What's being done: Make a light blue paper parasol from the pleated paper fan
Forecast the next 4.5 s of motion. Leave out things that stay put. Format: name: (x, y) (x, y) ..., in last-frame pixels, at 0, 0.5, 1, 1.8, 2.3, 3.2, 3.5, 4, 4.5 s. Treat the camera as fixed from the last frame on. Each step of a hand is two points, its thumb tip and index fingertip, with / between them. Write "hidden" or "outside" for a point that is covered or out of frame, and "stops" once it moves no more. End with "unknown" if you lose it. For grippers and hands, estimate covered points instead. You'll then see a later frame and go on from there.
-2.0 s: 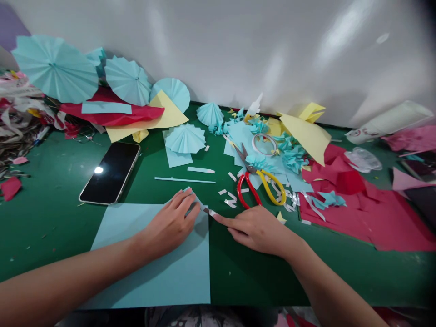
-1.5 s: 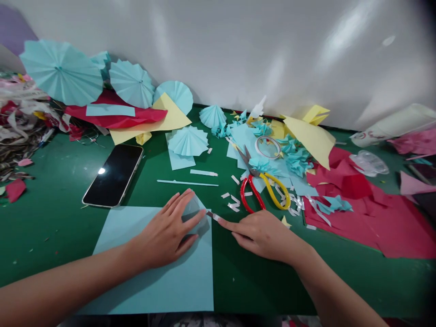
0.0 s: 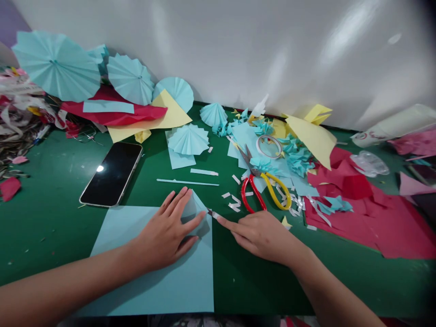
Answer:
metal craft knife: (215, 214) (213, 213) (211, 211) (209, 211) (206, 208) (200, 200) (197, 196) (202, 192) (227, 184)
left hand: (196, 235)/(207, 213) (197, 236)/(207, 214) (197, 236)/(206, 214) (196, 237)/(206, 214) (196, 237)/(206, 213) (196, 237)/(204, 214) (195, 237)/(204, 215) (194, 236)/(198, 219) (197, 238)/(207, 209)
right hand: (233, 231)/(216, 218) (230, 229)/(214, 215) (227, 227)/(211, 213) (227, 225)/(211, 212) (224, 222)/(207, 206) (217, 213)/(201, 200) (214, 211)/(200, 197) (223, 210)/(207, 195) (232, 205)/(225, 186)

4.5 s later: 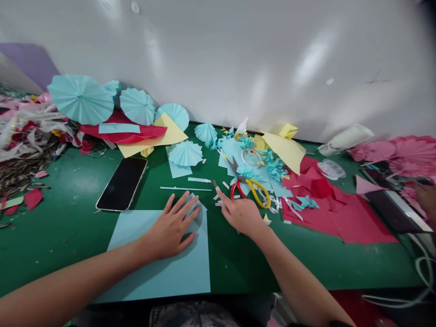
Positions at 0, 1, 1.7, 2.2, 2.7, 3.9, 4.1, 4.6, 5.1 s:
metal craft knife: (217, 188) hidden (236, 213) stops
white tape roll: (251, 157) (251, 157) (251, 157) (250, 158) (247, 153) (232, 170) (231, 169) (228, 171) (224, 174)
left hand: (196, 232)/(203, 209) (198, 240)/(210, 216) (189, 225)/(198, 194) (197, 220)/(210, 186) (235, 176)/(243, 149) (225, 154)/(229, 148) (226, 172)/(236, 130) (243, 192)/(248, 133) (230, 191)/(247, 138)
right hand: (223, 205)/(217, 190) (212, 217)/(209, 200) (236, 188)/(231, 181) (256, 167)/(251, 165) (271, 155)/(266, 156) (260, 188)/(262, 150) (253, 189)/(252, 159) (243, 190)/(242, 165) (245, 182)/(246, 168)

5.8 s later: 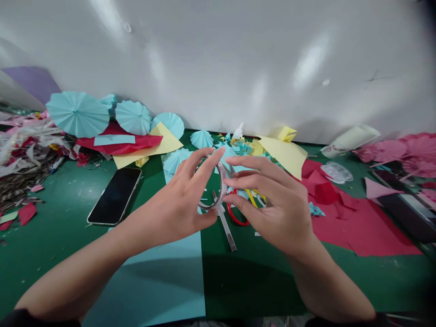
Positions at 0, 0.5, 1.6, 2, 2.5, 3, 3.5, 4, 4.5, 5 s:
white tape roll: (212, 185) (213, 182) (221, 174) (222, 167) (218, 171) (218, 173) (215, 172) (209, 168) (213, 170) (212, 172)
left hand: (212, 203)/(228, 151) (210, 202)/(229, 158) (227, 194)/(223, 196) (216, 183)/(214, 191) (216, 183)/(215, 192) (216, 182)/(218, 192) (214, 180)/(216, 189) (213, 180)/(217, 181) (217, 183)/(218, 187) (216, 187)/(216, 192)
right hand: (229, 191)/(226, 189) (229, 193)/(234, 195) (228, 188)/(226, 171) (232, 181)/(229, 178) (232, 181)/(221, 182) (228, 181)/(222, 178) (227, 179)/(223, 173) (230, 181)/(228, 182) (229, 179)/(223, 181) (226, 181)/(225, 186)

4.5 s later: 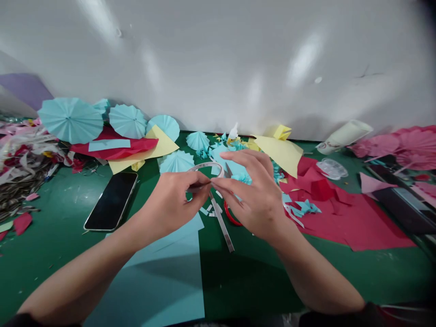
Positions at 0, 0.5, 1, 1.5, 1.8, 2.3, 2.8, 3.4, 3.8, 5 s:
white tape roll: (206, 174) (204, 175) (208, 183) (228, 182) (222, 183) (236, 171) (231, 174) hidden hidden hidden
short light blue paper strip: hidden hidden hidden (193, 191) (193, 191) (199, 191) (199, 193) (206, 177) (207, 180) (208, 180)
small piece of white tape: hidden hidden hidden (207, 170) hidden hidden hidden (199, 163) stops
left hand: (209, 187)/(212, 190) (209, 190)/(209, 195) (209, 191)/(203, 201) (202, 172)/(197, 183) (212, 174)/(209, 183) (199, 189)/(200, 188) (197, 191)/(197, 193) (203, 165)/(200, 170) (211, 171)/(206, 176) (211, 171)/(205, 175)
right hand: (221, 182)/(215, 184) (218, 184)/(218, 189) (220, 187)/(218, 194) (227, 188)/(221, 197) (227, 179)/(215, 152) (242, 172)/(232, 155) (229, 177)/(225, 161) (212, 185)/(210, 155) (213, 182)/(212, 156) (212, 185)/(221, 174)

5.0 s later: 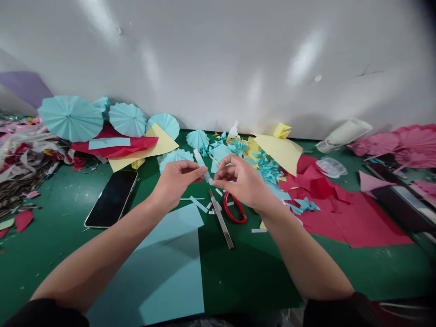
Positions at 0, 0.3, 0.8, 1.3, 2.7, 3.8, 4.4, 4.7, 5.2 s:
short light blue paper strip: (208, 177) (208, 178) (208, 178) (209, 179) (213, 179) (215, 183) (214, 184) stops
small piece of white tape: (199, 159) (202, 162) (201, 162) (202, 162) (212, 188) (216, 181) (219, 182) hidden hidden
left hand: (211, 168)/(204, 172) (213, 172)/(208, 175) (213, 170)/(207, 174) (211, 170)/(207, 174) (210, 184)/(213, 187) (211, 186)/(212, 194) (207, 185)/(212, 192) (205, 184)/(214, 186) (206, 183)/(216, 185)
right hand: (212, 182)/(221, 171) (211, 184)/(220, 173) (210, 181)/(221, 173) (213, 181)/(221, 176) (218, 178)/(218, 184) (221, 187)/(222, 194) (226, 185)/(229, 192) (226, 182)/(229, 187) (224, 179)/(224, 186)

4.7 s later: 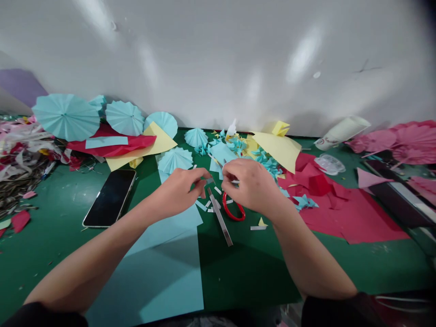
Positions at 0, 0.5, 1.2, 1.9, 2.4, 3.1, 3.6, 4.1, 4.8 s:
short light blue paper strip: (210, 183) (209, 182) (208, 178) (208, 180) (208, 181) (211, 185) (205, 191) stops
left hand: (203, 182)/(212, 184) (204, 181)/(214, 183) (205, 179)/(214, 177) (204, 183)/(214, 180) (206, 183)/(215, 181) (210, 184)/(208, 196) (206, 181)/(208, 193) (208, 177)/(211, 188) (210, 176)/(216, 185)
right hand: (224, 179)/(227, 185) (222, 177)/(222, 183) (231, 166)/(222, 154) (224, 171)/(225, 147) (218, 173)/(226, 145) (219, 175)/(224, 147) (225, 175)/(223, 147) (226, 176)/(224, 147) (228, 176)/(225, 145)

